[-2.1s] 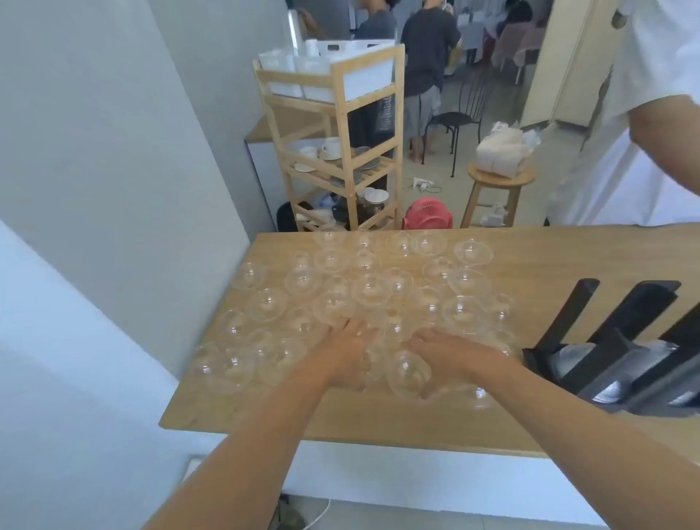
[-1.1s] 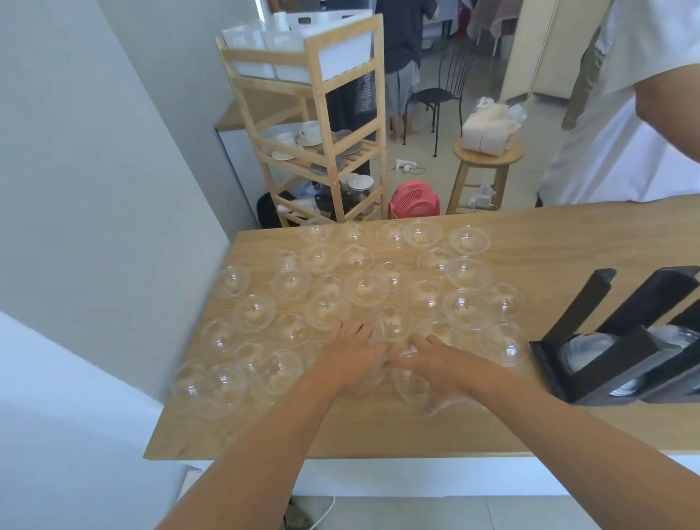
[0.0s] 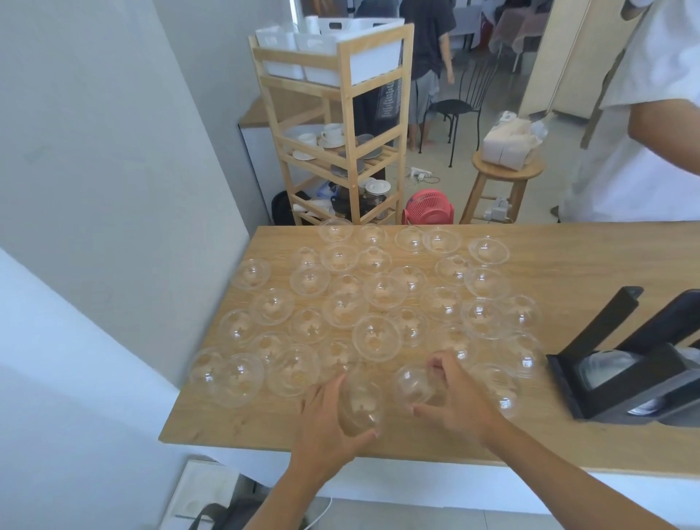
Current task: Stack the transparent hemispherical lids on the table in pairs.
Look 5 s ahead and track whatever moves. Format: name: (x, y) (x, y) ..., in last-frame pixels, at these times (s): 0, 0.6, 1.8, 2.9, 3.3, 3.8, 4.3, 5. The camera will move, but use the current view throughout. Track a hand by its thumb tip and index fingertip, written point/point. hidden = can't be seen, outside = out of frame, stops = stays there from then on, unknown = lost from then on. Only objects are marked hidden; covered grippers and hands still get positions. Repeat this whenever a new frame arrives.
clear dome lid: (418, 388) (428, 400) (430, 402) (430, 402) (430, 402) hidden hidden hidden
clear dome lid: (339, 357) (339, 357) (336, 349) (355, 361) (366, 398) (361, 398) (358, 395) (351, 385)
clear dome lid: (376, 338) (376, 338) (380, 338) (409, 328) (429, 378) (434, 405) (421, 398) (413, 392)
left hand: (383, 432)/(349, 371) (372, 417)/(344, 370) (351, 369)/(336, 318) (361, 381)/(352, 332) (371, 417)/(365, 370) (369, 415)/(367, 361) (364, 422)/(367, 363) (391, 380)/(399, 317)
right hand: (405, 411)/(422, 365) (421, 425)/(419, 366) (382, 371)/(354, 314) (400, 345)/(415, 310) (417, 396)/(430, 353) (435, 441)/(417, 385) (416, 434)/(412, 370) (475, 388)/(481, 333)

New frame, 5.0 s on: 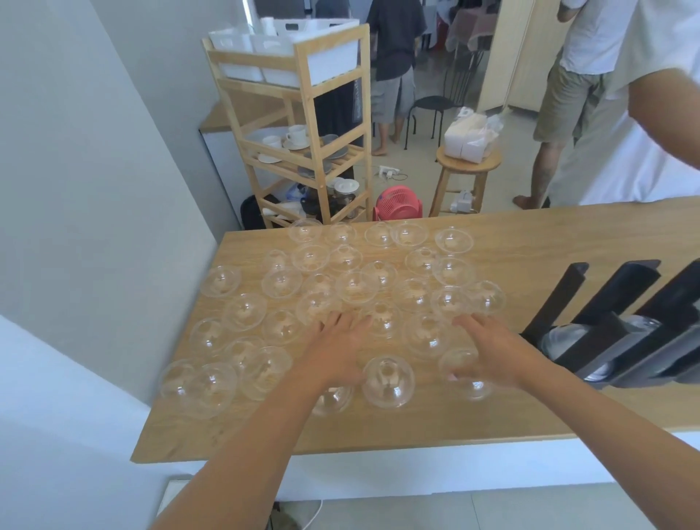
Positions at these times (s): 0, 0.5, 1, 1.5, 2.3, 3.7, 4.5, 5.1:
clear dome lid: (427, 333) (427, 333) (427, 337) (425, 332) (323, 369) (330, 382) stops
clear dome lid: (467, 373) (467, 369) (465, 368) (465, 368) (382, 377) stops
clear dome lid: (208, 389) (208, 389) (208, 389) (208, 389) (208, 389) hidden (208, 385) (252, 329)
clear dome lid: (266, 373) (266, 373) (266, 373) (266, 373) (266, 373) (266, 373) (265, 370) (305, 311)
left hand: (367, 372)/(371, 311) (427, 358)/(427, 304) (441, 356)/(430, 302) (430, 348)/(426, 305) (326, 386)/(318, 338) (227, 391)/(221, 334) (219, 408)/(221, 347) (265, 350)/(252, 308)
right hand: (446, 372)/(449, 319) (462, 401)/(453, 348) (462, 399)/(449, 349) (457, 396)/(449, 340) (391, 398)/(366, 346) (295, 382)/(279, 335) (264, 395)/(227, 349) (300, 340)/(303, 290)

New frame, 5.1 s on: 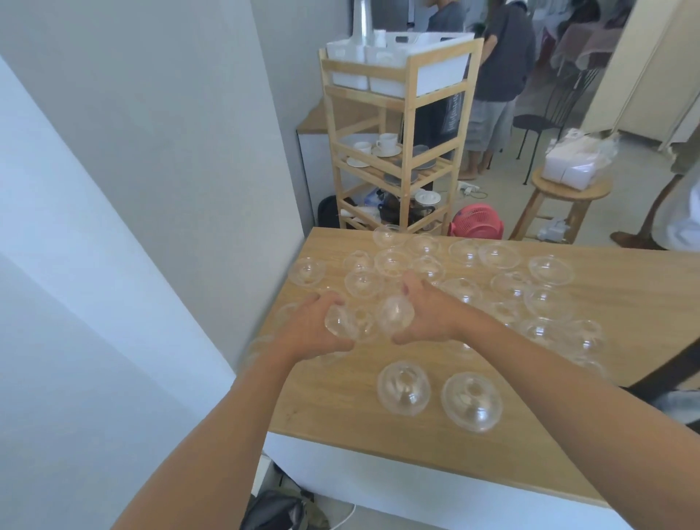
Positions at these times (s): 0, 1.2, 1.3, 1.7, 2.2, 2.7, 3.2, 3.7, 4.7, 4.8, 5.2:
clear dome lid: (342, 322) (403, 390) (403, 390) (407, 387) (409, 375) stops
clear dome lid: (395, 315) (484, 411) (483, 411) (480, 407) (468, 391) (471, 394) (471, 394) (471, 394) (471, 394) (471, 394) hidden
clear dome lid: (541, 335) (541, 335) (541, 335) (541, 335) (541, 335) (541, 335) (541, 335) (549, 333) (477, 292) (456, 296) (405, 347)
clear dome lid: (585, 369) (585, 369) (585, 369) (585, 369) (585, 369) (585, 369) (585, 369) (572, 371) (527, 353) (505, 355) (470, 386)
left hand: (354, 344)/(346, 302) (422, 407)/(385, 362) (424, 409)/(389, 364) (426, 411)/(387, 361) (427, 396)/(387, 347) (447, 361)/(424, 315) (530, 371)/(544, 309) (530, 355)/(580, 317) (495, 319)/(497, 263) (472, 321)/(467, 274) (427, 363)/(396, 326)
right hand: (391, 342)/(398, 294) (472, 445)/(482, 376) (471, 447)/(484, 378) (470, 447)/(485, 372) (454, 430)/(474, 355) (567, 381)/(588, 346) (562, 396)/(575, 361) (560, 400)/(572, 351) (520, 377)/(530, 325) (499, 381)/(504, 325) (470, 403)/(461, 347)

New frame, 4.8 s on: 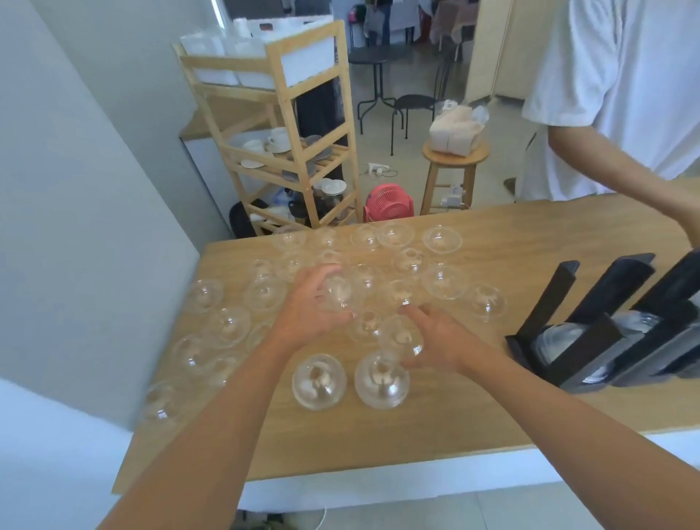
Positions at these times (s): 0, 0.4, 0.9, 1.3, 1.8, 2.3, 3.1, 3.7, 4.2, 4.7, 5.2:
clear dome lid: (340, 292) (302, 357) (314, 381) (320, 387) (320, 394) (320, 394) (320, 394) (320, 394) (320, 394) (320, 394) hidden
clear dome lid: (400, 337) (374, 377) (377, 378) (379, 380) (384, 384) (384, 384) (384, 384) (384, 384) (384, 384) (384, 384) hidden
clear dome lid: (302, 319) (302, 319) (302, 319) (302, 319) (302, 319) (302, 319) (304, 318) (300, 320) (306, 309) (294, 348) (307, 392)
clear dome lid: (342, 294) (342, 294) (342, 294) (342, 294) (342, 294) (342, 294) (341, 295) (349, 285) (346, 281) (375, 327) (389, 384)
left hand: (357, 315)/(345, 268) (323, 369)/(288, 338) (332, 403)/(299, 363) (336, 415)/(304, 362) (333, 403)/(298, 345) (313, 345)/(297, 287) (302, 335)/(317, 291) (295, 345)/(317, 294) (320, 332)/(303, 284) (315, 367)/(281, 334) (332, 409)/(288, 380)
right hand: (398, 365)/(396, 307) (376, 395)/(361, 339) (378, 406)/(364, 351) (382, 412)/(368, 348) (371, 406)/(364, 331) (356, 326)/(356, 284) (349, 317)/(320, 275) (342, 314)/(321, 270) (333, 312)/(341, 263) (357, 353)/(377, 304) (373, 416)/(397, 354)

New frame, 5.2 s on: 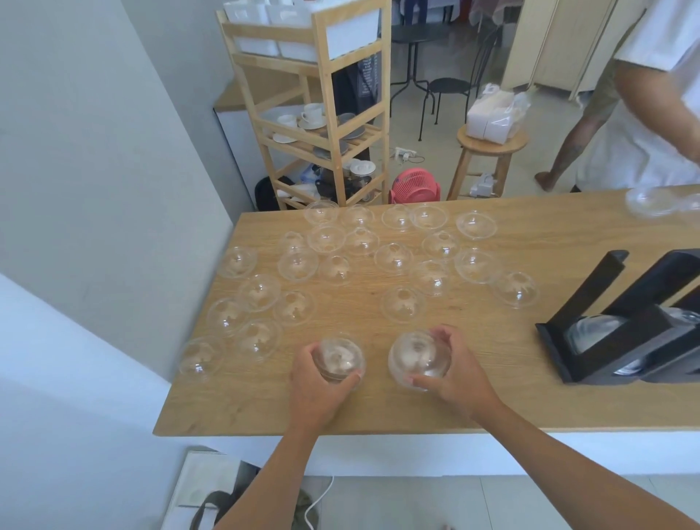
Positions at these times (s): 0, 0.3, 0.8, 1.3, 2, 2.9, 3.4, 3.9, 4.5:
clear dome lid: (339, 358) (338, 355) (343, 356) (354, 350) (355, 350) (355, 350) (355, 350) hidden hidden
clear dome lid: (293, 307) (293, 307) (293, 307) (293, 307) (293, 307) (305, 306) (339, 292) (356, 348) (356, 352)
clear dome lid: (402, 303) (402, 303) (402, 303) (402, 303) (402, 303) (398, 302) (398, 301) (412, 352) (411, 354)
left hand: (364, 376)/(322, 345) (361, 370)/(319, 337) (367, 374)/(326, 342) (375, 378)/(325, 324) (286, 307)/(260, 272) (308, 308)/(307, 290) (348, 310)/(339, 270) (363, 362)/(356, 315) (366, 386)/(356, 319)
right hand: (405, 385)/(430, 330) (406, 386)/(425, 328) (404, 382)/(422, 325) (402, 387)/(419, 316) (407, 318)/(400, 275) (394, 321)/(395, 279) (395, 322)/(394, 274) (414, 371)/(402, 317) (415, 377)/(400, 319)

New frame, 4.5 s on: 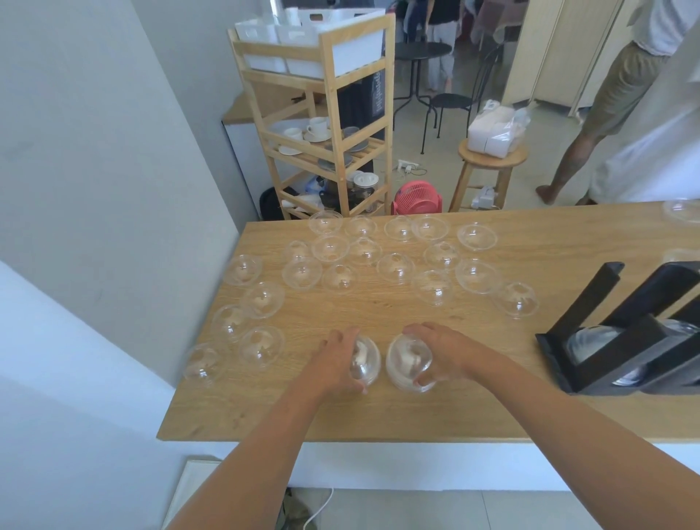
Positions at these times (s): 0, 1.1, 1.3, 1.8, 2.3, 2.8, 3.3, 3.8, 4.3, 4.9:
clear dome lid: (358, 360) (341, 364) (341, 364) (341, 364) (341, 364) (341, 364) (341, 364) hidden hidden hidden
clear dome lid: (203, 363) (203, 363) (203, 363) (206, 360) (215, 364) (223, 330) (325, 323) (346, 361) (346, 355) (341, 358)
clear dome lid: (261, 345) (261, 345) (261, 345) (255, 347) (271, 354) (274, 322) (369, 308) (408, 363) (406, 358) (409, 355)
left hand: (367, 393)/(358, 327) (255, 344)/(232, 293) (220, 355)/(192, 305) (215, 378)/(195, 342) (225, 379)/(200, 352) (234, 350)/(204, 321) (335, 349)/(317, 298) (352, 381)/(338, 327) (348, 377)/(339, 328) (337, 349)/(306, 290)
right hand: (416, 385)/(402, 327) (330, 347)/(326, 303) (289, 354)/(286, 314) (252, 371)/(255, 336) (260, 378)/(256, 342) (264, 348)/(260, 302) (363, 338)/(360, 279) (408, 387)/(394, 328) (405, 379)/(395, 322) (394, 348)/(386, 289)

